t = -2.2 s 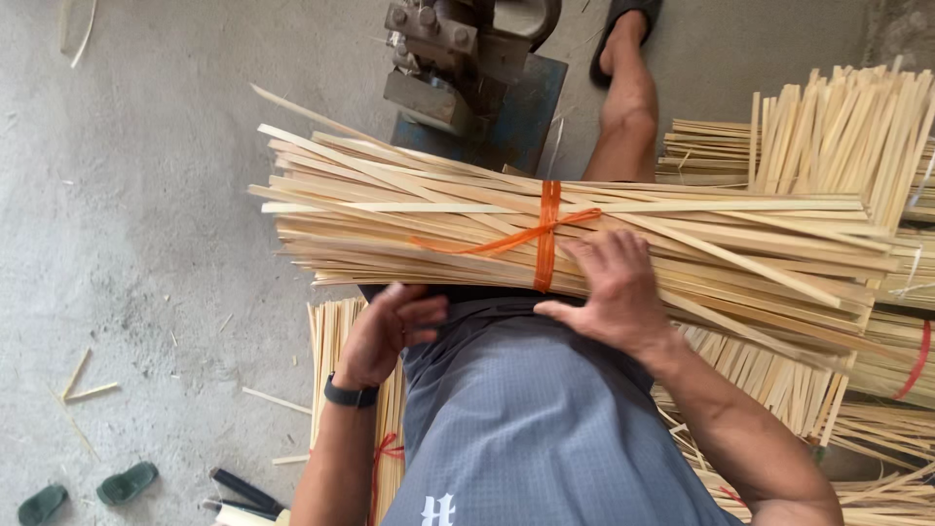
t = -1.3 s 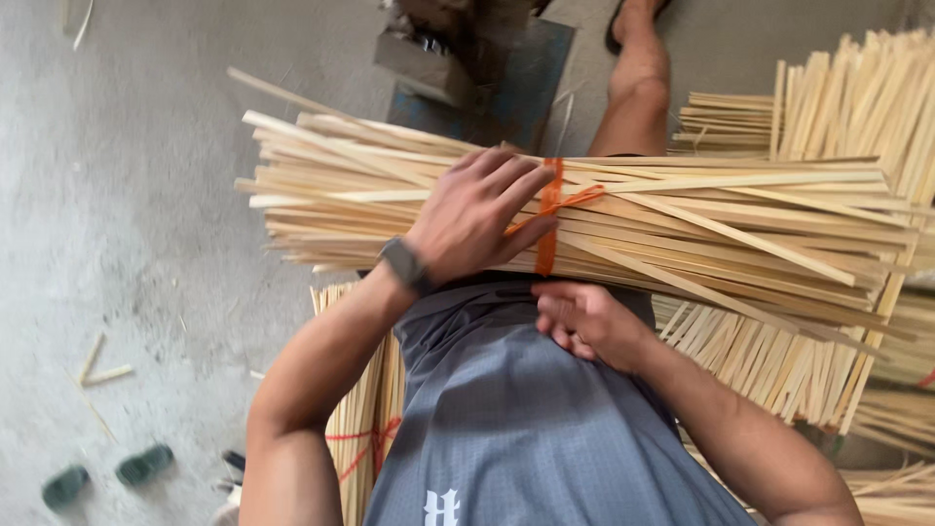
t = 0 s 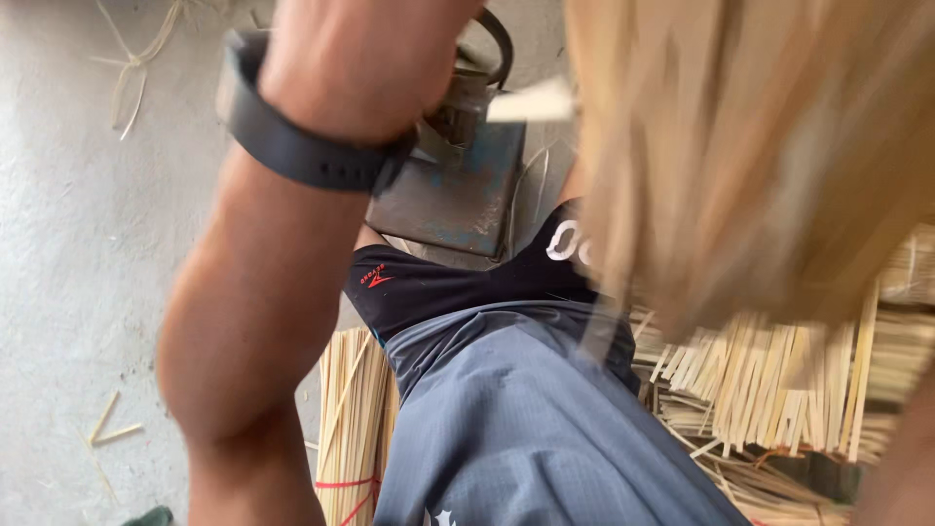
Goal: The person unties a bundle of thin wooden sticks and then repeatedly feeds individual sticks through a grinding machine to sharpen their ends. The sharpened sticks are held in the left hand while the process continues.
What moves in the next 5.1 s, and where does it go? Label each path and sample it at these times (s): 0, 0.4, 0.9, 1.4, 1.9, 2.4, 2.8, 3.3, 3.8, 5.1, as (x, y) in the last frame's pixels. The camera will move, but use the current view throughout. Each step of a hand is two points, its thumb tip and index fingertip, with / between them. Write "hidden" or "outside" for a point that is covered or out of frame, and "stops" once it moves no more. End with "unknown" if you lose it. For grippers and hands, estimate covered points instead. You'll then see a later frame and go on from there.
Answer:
large bundle of thin wooden sticks: (745, 161) (525, 252) (549, 217) (537, 253) (541, 235) (559, 221) (565, 229) (579, 230) (580, 223) (567, 230)
orange plastic tie: hidden (603, 305) (619, 244) (555, 247) (549, 202) (574, 199) (573, 222) (603, 208) (615, 178) (571, 282)
left hand: (601, 74)/outside (527, 316)/(535, 287) (518, 280)/(549, 252) (492, 275)/(528, 284) (523, 277)/(490, 204) (527, 278)/(494, 205) (530, 282)/(498, 210) (533, 286)/(503, 212) (537, 284)/(510, 209) (522, 228)/(513, 196)
right hand: (668, 170)/(666, 64) (558, 293)/(557, 232) (558, 238)/(541, 176) (521, 234)/(510, 214) (563, 191)/(555, 182) (616, 179)/(627, 192) (619, 214)/(613, 191) (778, 120)/(758, 115) (642, 224)/(630, 200) (719, 369)/(725, 363)

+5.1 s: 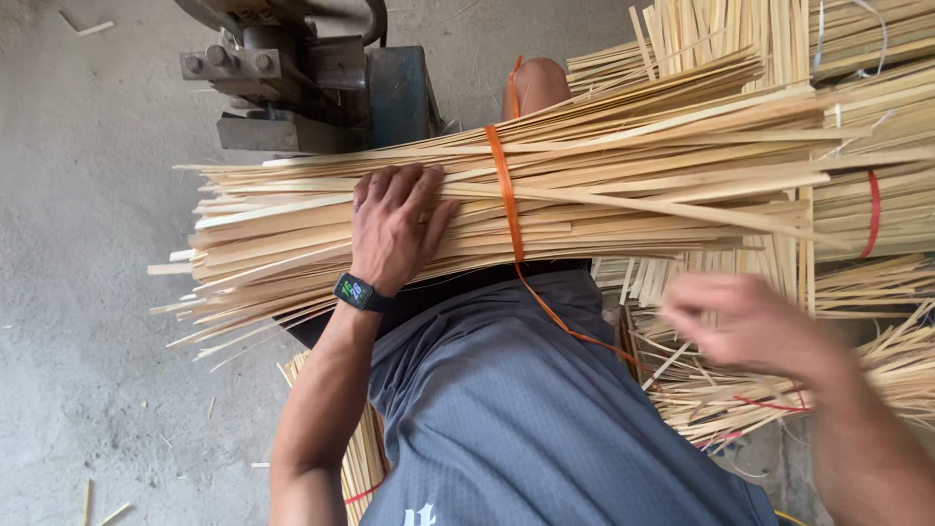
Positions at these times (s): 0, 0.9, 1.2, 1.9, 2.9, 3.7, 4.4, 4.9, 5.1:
large bundle of thin wooden sticks: (504, 197) (504, 202) (507, 204) (509, 215) (507, 216) (469, 208) (450, 211) stops
orange plastic tie: (517, 251) (752, 123) (709, 82) outside stops
thin wooden stick: hidden hidden hidden hidden hidden (481, 95) (354, 115) (121, 139) (110, 169)
left hand: (455, 203)/(438, 168) (489, 205)/(463, 144) (488, 205)/(466, 145) (499, 211)/(470, 146) (427, 224)/(401, 187) (322, 223)/(299, 213) (238, 178)/(223, 169) (222, 160)/(208, 150) (212, 143)/(199, 133)
right hand: (676, 316)/(680, 309) (690, 99)/(704, 116) (667, 92)/(678, 102) (554, 267)/(563, 257) unknown

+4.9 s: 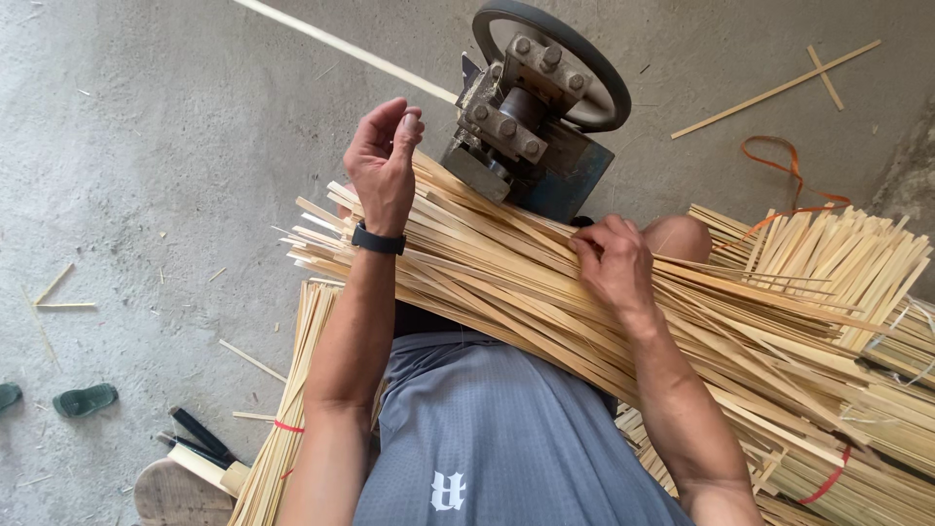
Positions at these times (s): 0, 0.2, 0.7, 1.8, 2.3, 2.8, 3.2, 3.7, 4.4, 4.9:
thin wooden stick: (343, 48) (311, 62) (284, 61) stops
thin wooden stick: hidden hidden (686, 248) (287, 50) outside stops
thin wooden stick: hidden hidden hidden hidden (676, 237) (437, 85) (300, 37) stops
thin wooden stick: hidden hidden hidden hidden hidden hidden (690, 247) (649, 220) (496, 127) (411, 76)
left hand: (411, 120)/(403, 102) (414, 103)/(408, 84) (436, 93)/(431, 79) (436, 73)/(430, 62) (433, 82)/(428, 72) (436, 87)/(431, 78) (435, 87)/(429, 76) (434, 92)/(427, 81) (419, 89)/(398, 86) (423, 79)/(431, 79)
right hand: (575, 240)/(580, 237) (641, 267)/(643, 267) (658, 220)/(657, 231) (659, 264)/(667, 264) (654, 229)/(663, 228) (624, 241)/(640, 239) (683, 253)/(686, 246) (627, 213)/(639, 207) (614, 202)/(621, 206) (619, 208)/(624, 219)

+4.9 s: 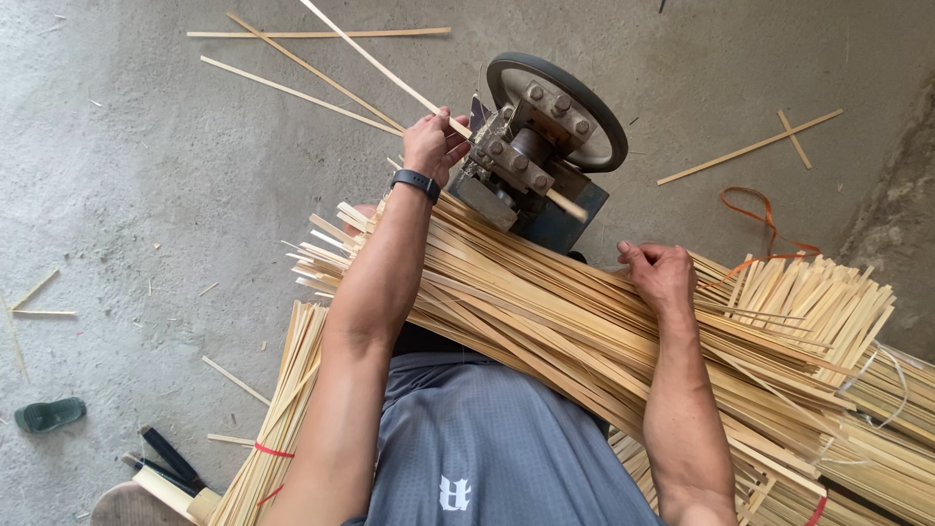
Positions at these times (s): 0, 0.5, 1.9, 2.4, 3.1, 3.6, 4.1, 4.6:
thin wooden stick: (431, 107) (357, 68) (404, 79) (406, 80) (406, 82) (398, 75) (403, 86) (410, 86)
thin wooden stick: hidden hidden (705, 295) (524, 159) (349, 71) stops
thin wooden stick: hidden hidden hidden hidden (789, 299) (713, 269) (530, 150) (334, 63)
left hand: (443, 111)/(450, 111) (360, 77)/(377, 70) (421, 96)/(431, 99) (428, 100)/(430, 105) (428, 100)/(431, 103) (424, 102)/(428, 101) (426, 106)/(430, 107) (432, 105)/(436, 107)
right hand: (617, 249)/(621, 260) (591, 281)/(594, 278) (675, 273)/(681, 286) (637, 254)/(642, 258) (738, 294)/(739, 304) (647, 249)/(651, 252) (617, 239)/(623, 241) (580, 265)/(581, 264)

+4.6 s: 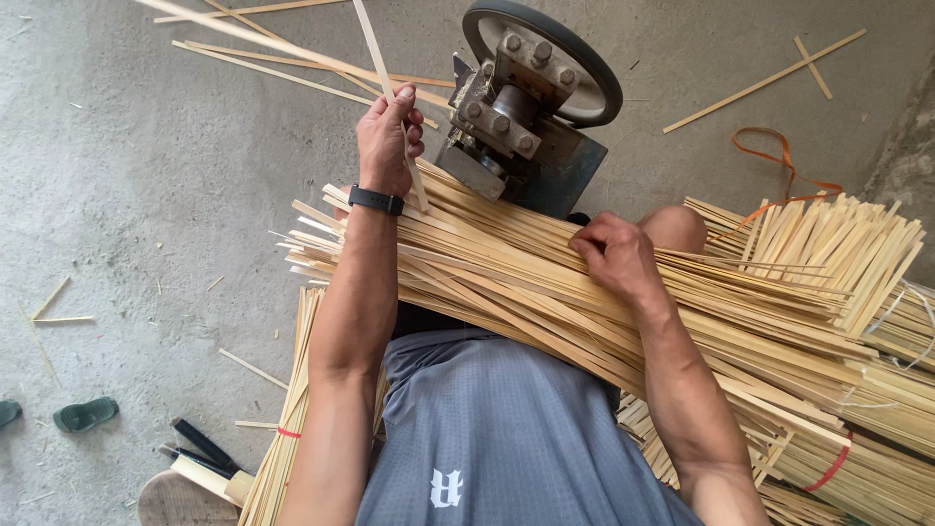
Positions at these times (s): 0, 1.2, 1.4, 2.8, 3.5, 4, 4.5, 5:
thin wooden stick: (381, 73) (365, 62) (373, 66) (376, 60) (403, 39) (332, 30) (360, 42) (383, 38)
thin wooden stick: hidden (739, 263) (701, 250) (280, 59) hidden hidden hidden hidden
thin wooden stick: hidden hidden hidden (666, 226) (303, 42) (299, 74) stops
thin wooden stick: hidden hidden hidden hidden hidden (747, 267) (705, 243) (496, 132)
left hand: (406, 90)/(411, 91) (392, 81)/(397, 79) (399, 80)/(403, 78) (405, 81)/(410, 79) (420, 57)/(430, 54) (345, 40)/(364, 34) (387, 57)/(396, 67) (409, 59)/(420, 69)
right hand: (576, 239)/(578, 238) (732, 265)/(749, 271) (675, 235)/(682, 235) (617, 204)/(624, 193) (585, 241)/(588, 232) (696, 255)/(700, 254) (685, 239)/(694, 232) (640, 224)/(645, 219)

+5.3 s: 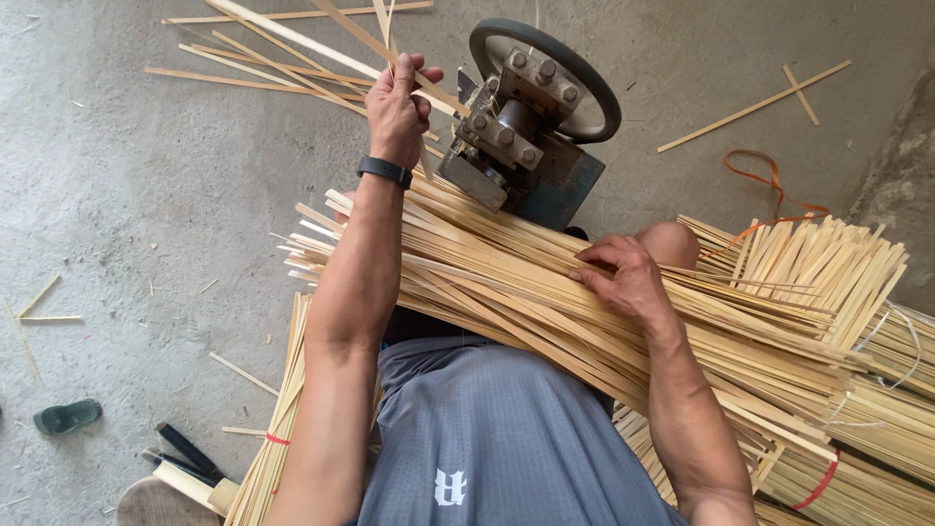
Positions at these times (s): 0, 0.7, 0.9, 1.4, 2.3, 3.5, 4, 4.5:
thin wooden stick: (390, 44) (340, 41) (348, 50) (370, 70) (350, 56) (380, 75) (372, 71) (373, 72)
thin wooden stick: (343, 58) (350, 114) stops
thin wooden stick: hidden (729, 273) (718, 269) (512, 144) (340, 53) hidden hidden hidden
thin wooden stick: hidden hidden hidden hidden hidden (609, 216) (297, 47) hidden
thin wooden stick: hidden hidden hidden hidden hidden (662, 256) (688, 256) (637, 224)
left hand: (401, 57)/(420, 61) (341, 41)/(368, 44) (358, 49)/(384, 56) (409, 64)/(406, 70) (353, 40)/(374, 44) (419, 71)/(406, 73) (385, 62)/(398, 68) (409, 71)/(411, 73)
right hand: (575, 271)/(583, 258) (716, 275)/(721, 269) (716, 268)/(731, 268) (635, 229)/(639, 229) (645, 283)/(647, 277) (621, 230)/(627, 221) (654, 230)/(666, 239) (590, 196)/(593, 197)

